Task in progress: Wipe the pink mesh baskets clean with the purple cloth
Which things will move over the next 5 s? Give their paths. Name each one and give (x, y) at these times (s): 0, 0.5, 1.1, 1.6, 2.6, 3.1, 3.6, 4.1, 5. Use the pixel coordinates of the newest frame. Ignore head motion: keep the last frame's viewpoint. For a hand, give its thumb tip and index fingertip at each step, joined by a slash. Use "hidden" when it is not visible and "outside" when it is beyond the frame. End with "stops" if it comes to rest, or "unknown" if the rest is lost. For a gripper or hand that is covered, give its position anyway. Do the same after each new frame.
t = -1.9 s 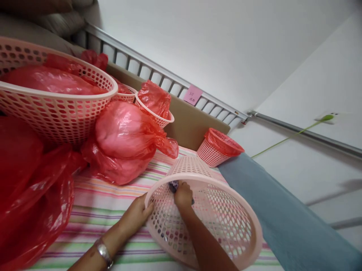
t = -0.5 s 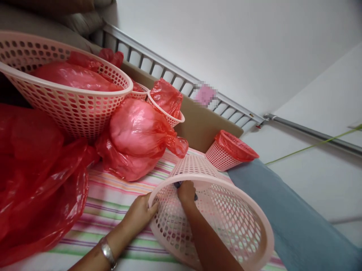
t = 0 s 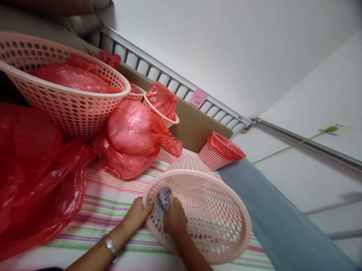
purple cloth: (164, 199) (167, 189) (169, 182) (158, 210) (156, 222) (172, 185) (172, 184) (158, 227) (166, 191)
left hand: (154, 202)/(156, 207) (154, 198)/(157, 199) (152, 198)/(154, 204) (152, 198)/(154, 204) (153, 198)/(156, 203) (154, 198)/(159, 199) (159, 208)/(157, 215) (155, 203)/(157, 209) (156, 205)/(157, 210)
right hand: (171, 211)/(168, 198) (174, 195)/(172, 185) (173, 190)/(171, 181) (167, 217)/(163, 207) (167, 231)/(161, 219) (177, 188)/(176, 181) (177, 188)/(176, 181) (167, 232)/(161, 223) (171, 199)/(169, 189)

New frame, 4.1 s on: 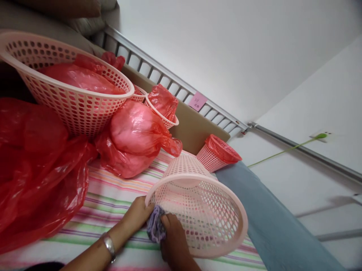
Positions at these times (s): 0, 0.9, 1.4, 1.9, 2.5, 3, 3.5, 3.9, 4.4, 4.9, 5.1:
purple cloth: (156, 224) (165, 190) (162, 204) (159, 213) (155, 228) (169, 182) (164, 192) (157, 230) (170, 179) (168, 189) (158, 220)
left hand: (155, 201)/(156, 207) (155, 203)/(156, 208) (156, 203)/(157, 209) (152, 199)/(153, 206) (154, 202)/(153, 209) (153, 202)/(155, 209) (153, 201)/(155, 207) (153, 201)/(156, 206) (153, 199)/(156, 204) (158, 205)/(156, 216) (158, 203)/(155, 214)
right hand: (165, 230)/(159, 221) (170, 199)/(168, 189) (169, 210)/(166, 201) unknown

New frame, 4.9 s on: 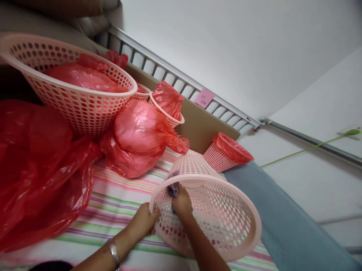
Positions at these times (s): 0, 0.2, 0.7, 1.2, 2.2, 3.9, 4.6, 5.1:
purple cloth: (173, 190) (163, 223) (173, 188) (173, 184) (174, 190) (174, 193) (170, 202) (174, 191)
left hand: (163, 207)/(161, 218) (162, 205)/(160, 216) (158, 202)/(158, 211) (157, 202)/(157, 212) (157, 202)/(158, 211) (159, 208)/(160, 215) (159, 205)/(161, 213) (157, 204)/(159, 209)
right hand: (177, 197)/(176, 187) (172, 234)/(166, 222) (175, 188)/(174, 182) (175, 185)/(174, 178) (173, 178)/(172, 176) (176, 183)/(174, 177) (176, 208)/(172, 200) (174, 177)/(172, 174)

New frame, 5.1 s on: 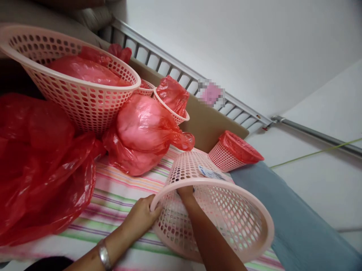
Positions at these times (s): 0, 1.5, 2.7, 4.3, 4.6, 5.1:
purple cloth: (179, 190) (177, 195) hidden (176, 197) (167, 234) (168, 239)
left hand: (161, 204)/(163, 208) (161, 206)/(166, 214) (160, 210)/(164, 218) (163, 214)/(165, 225) (166, 211)/(165, 224) (163, 215)/(167, 224)
right hand: (178, 176)/(176, 173) (176, 183)/(178, 180) (177, 179)/(176, 176) (178, 195)/(175, 188) (177, 240)/(171, 234) unknown

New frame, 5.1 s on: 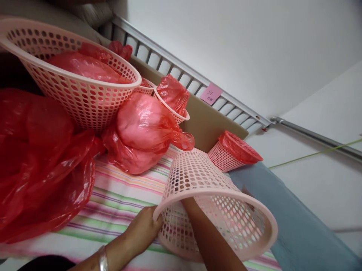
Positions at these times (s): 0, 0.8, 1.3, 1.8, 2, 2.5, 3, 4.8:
purple cloth: (166, 237) (168, 246) (169, 225) (170, 208) (171, 202) (171, 212) hidden (172, 195)
left hand: (162, 213)/(165, 223) (171, 216)/(168, 228) (164, 219)/(168, 227) (164, 219)/(167, 222) (165, 215)/(164, 224) (168, 213)/(169, 219) (162, 212)/(165, 220) (166, 214)/(164, 225)

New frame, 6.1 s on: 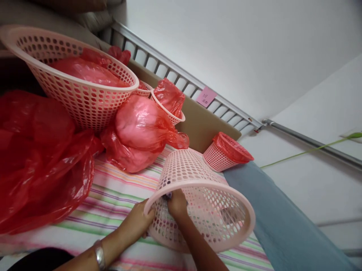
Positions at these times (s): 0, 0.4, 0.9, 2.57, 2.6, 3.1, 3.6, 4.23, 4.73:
empty pink mesh basket: (196, 202) (198, 206) (197, 201) (192, 197) (193, 198) (194, 203) (200, 198) (195, 200) (191, 191)
purple cloth: (168, 196) (163, 228) hidden (166, 192) (165, 193) (160, 215) (160, 222) (160, 233) (162, 190)
left hand: (156, 209)/(159, 214) (155, 207)/(159, 214) (149, 205)/(156, 205) (150, 199)/(153, 206) (150, 199)/(153, 206) (151, 197)/(154, 204) (161, 212)/(160, 219) (160, 206)/(158, 221) (155, 201)/(154, 213)
right hand: (171, 196)/(168, 188) (170, 229)/(166, 225) (169, 176)/(172, 172) (168, 184)/(165, 179) (168, 188)/(164, 182) (167, 215)/(163, 212) (172, 174)/(170, 172) (169, 233)/(163, 229) (163, 188)/(162, 181)

